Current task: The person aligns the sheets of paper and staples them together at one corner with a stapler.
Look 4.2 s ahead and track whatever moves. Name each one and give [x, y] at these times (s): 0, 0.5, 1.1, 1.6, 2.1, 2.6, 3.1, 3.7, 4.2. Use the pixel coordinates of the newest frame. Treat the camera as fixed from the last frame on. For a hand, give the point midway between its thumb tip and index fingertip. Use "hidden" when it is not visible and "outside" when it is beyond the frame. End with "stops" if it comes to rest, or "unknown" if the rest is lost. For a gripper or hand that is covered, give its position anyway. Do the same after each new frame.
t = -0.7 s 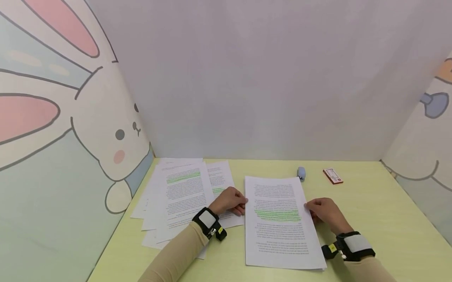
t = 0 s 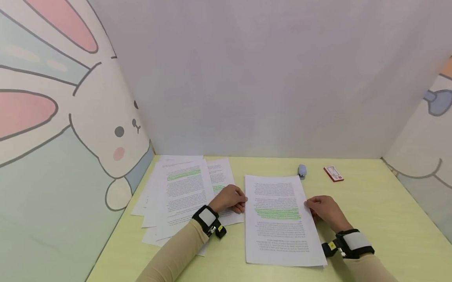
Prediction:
left hand: [249, 199] [248, 200] [249, 199] [248, 199] [247, 198] [247, 198] [247, 198] [248, 194] [237, 189]
right hand: [307, 204] [308, 204] [307, 204] [308, 204] [314, 203] [312, 204] [312, 205] [312, 205] [313, 196]

